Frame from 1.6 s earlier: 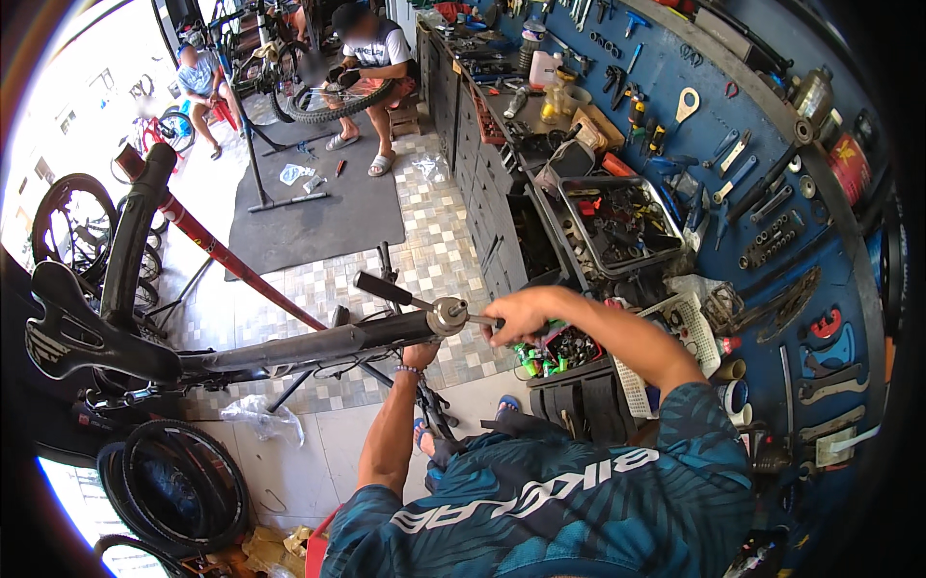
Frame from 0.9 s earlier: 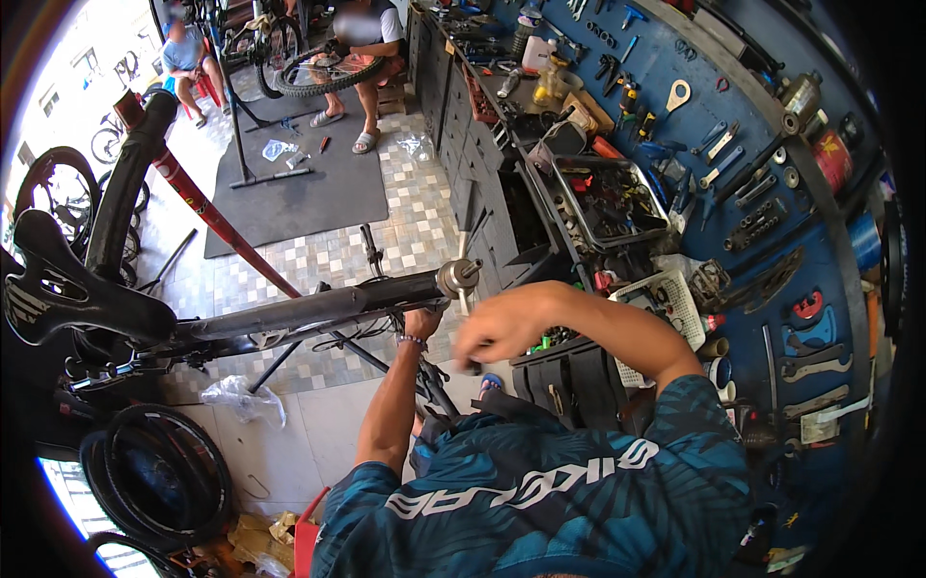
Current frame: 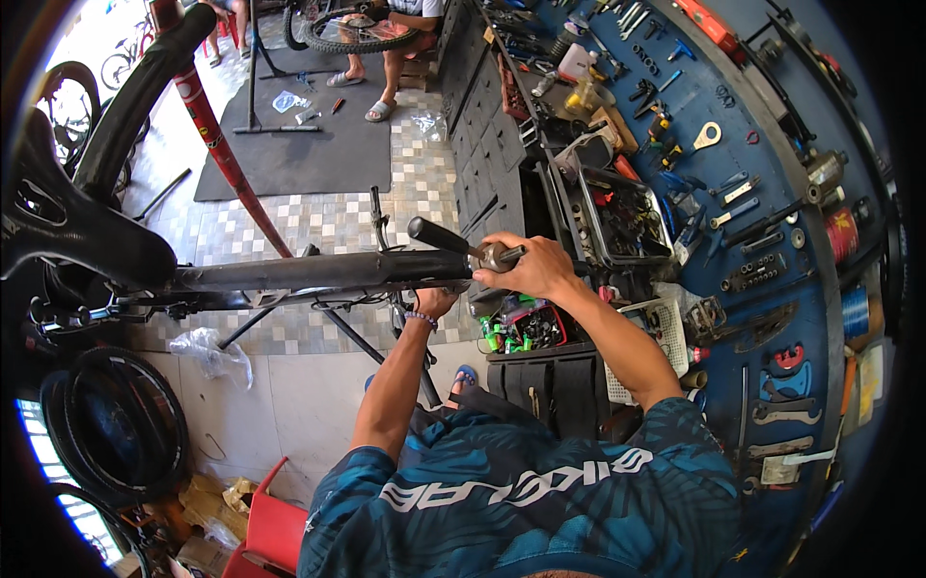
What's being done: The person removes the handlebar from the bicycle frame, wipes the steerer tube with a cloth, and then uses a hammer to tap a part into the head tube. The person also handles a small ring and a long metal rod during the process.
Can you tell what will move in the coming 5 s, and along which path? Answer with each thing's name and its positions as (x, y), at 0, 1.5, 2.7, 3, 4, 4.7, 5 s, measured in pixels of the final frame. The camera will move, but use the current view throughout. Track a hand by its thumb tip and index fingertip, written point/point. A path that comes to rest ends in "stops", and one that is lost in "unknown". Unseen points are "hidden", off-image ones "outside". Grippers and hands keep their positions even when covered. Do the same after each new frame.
headset press with threaded rod and black handles: (492, 257) (707, 355) (675, 470) (670, 467) (660, 466) (652, 461) (650, 461)
hexagonal metal press base: hidden (487, 340) (578, 469) (573, 467) (581, 471) (586, 481) (581, 484)
left hand: (464, 281)/(456, 263) (497, 355)/(492, 344) (567, 479)/(571, 468) (561, 477)/(565, 466) (561, 479)/(567, 468) (566, 488)/(575, 478) (560, 491)/(571, 481)
right hand: (479, 279)/(490, 247) (746, 363)/(734, 353) (665, 471)/(669, 473) (666, 472)/(663, 473) (656, 479)/(648, 471) (645, 470)/(641, 474) (634, 476)/(644, 477)

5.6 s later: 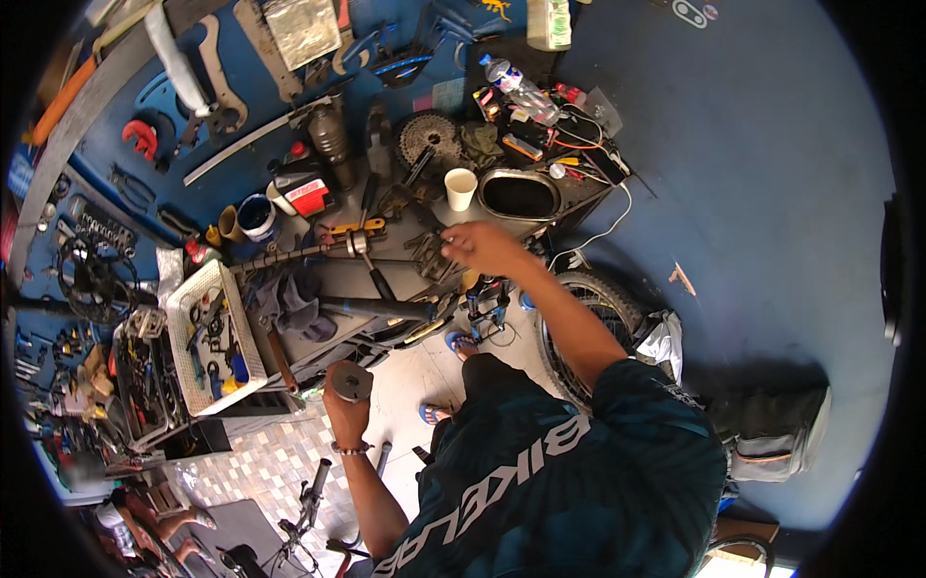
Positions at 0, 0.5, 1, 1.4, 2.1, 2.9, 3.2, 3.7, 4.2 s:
hexagonal metal press base: (352, 381) (348, 285) (353, 278) stops
short black metal rod: hidden hidden hidden (481, 118) (329, 344) (315, 358) (320, 371) (324, 374) (330, 378)
left hand: (369, 377)/(352, 364) (341, 300)/(329, 284) (326, 296)/(315, 286) (341, 270)/(334, 249) (337, 345)/(306, 335) (310, 358)/(285, 351) (280, 365)/(270, 362) (289, 363)/(274, 364) (301, 357)/(279, 362)
right hand: (448, 252)/(447, 236) (505, 136)/(508, 130) (499, 109)/(510, 100) (500, 106)/(496, 99) (350, 312)/(340, 325) (342, 330)/(343, 340) (364, 367)/(370, 368) (372, 376)/(379, 381) (375, 382)/(383, 400)

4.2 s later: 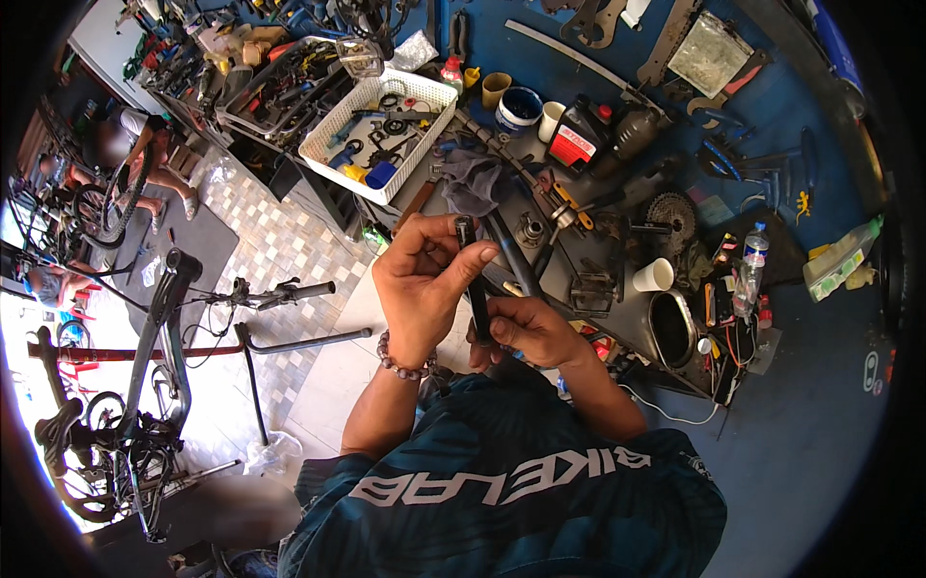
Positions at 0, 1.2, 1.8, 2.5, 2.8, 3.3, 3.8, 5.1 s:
short black metal rod: (475, 283) (492, 283) (481, 261) (474, 261) (473, 266) (474, 270) (482, 250) (497, 270)
left hand: (489, 247)/(465, 227) (461, 212)/(468, 227) (459, 212)/(464, 192) (468, 231)/(463, 195) (472, 243)/(462, 199) (484, 250)/(463, 202) (489, 264)/(476, 218) (499, 287)/(493, 265)
right hand: (492, 324)/(473, 338) (508, 347)/(477, 367) (509, 300)/(457, 323) (481, 301)/(460, 284) (480, 306)/(463, 289) (476, 310)/(465, 296) (471, 306)/(467, 282) (503, 255)/(500, 231)

